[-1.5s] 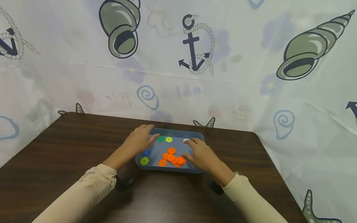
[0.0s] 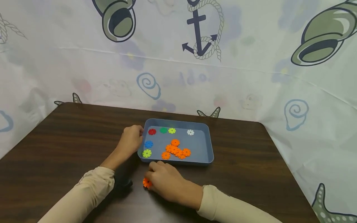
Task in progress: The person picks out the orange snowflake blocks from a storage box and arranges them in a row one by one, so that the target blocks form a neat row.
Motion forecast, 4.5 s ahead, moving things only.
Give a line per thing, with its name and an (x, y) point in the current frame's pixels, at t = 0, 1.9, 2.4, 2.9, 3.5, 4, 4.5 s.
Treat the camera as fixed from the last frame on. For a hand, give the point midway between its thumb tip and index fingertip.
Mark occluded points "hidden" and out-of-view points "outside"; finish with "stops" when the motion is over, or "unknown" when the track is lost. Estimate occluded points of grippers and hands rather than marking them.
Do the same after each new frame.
orange snowflake block: (186, 152) hidden (165, 188) stops
orange snowflake block: (178, 152) (178, 152) hidden hidden (179, 155) (176, 192) (179, 192)

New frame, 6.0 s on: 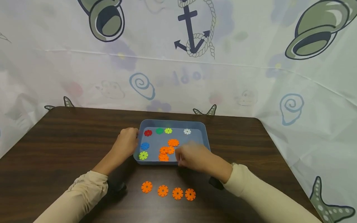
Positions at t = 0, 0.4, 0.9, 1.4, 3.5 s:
orange snowflake block: (172, 142) (177, 149) (186, 158) hidden (202, 193)
right hand: (174, 164) (166, 145) (181, 161) (192, 188) (165, 145)

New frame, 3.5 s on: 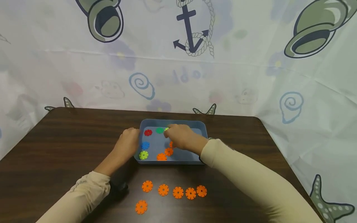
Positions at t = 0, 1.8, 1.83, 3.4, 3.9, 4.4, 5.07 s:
orange snowflake block: (162, 157) (162, 157) (162, 157) (162, 157) (161, 158) (169, 151) (198, 207)
right hand: (165, 145) (163, 154) (163, 154) (166, 180) (156, 156) (167, 152) (197, 203)

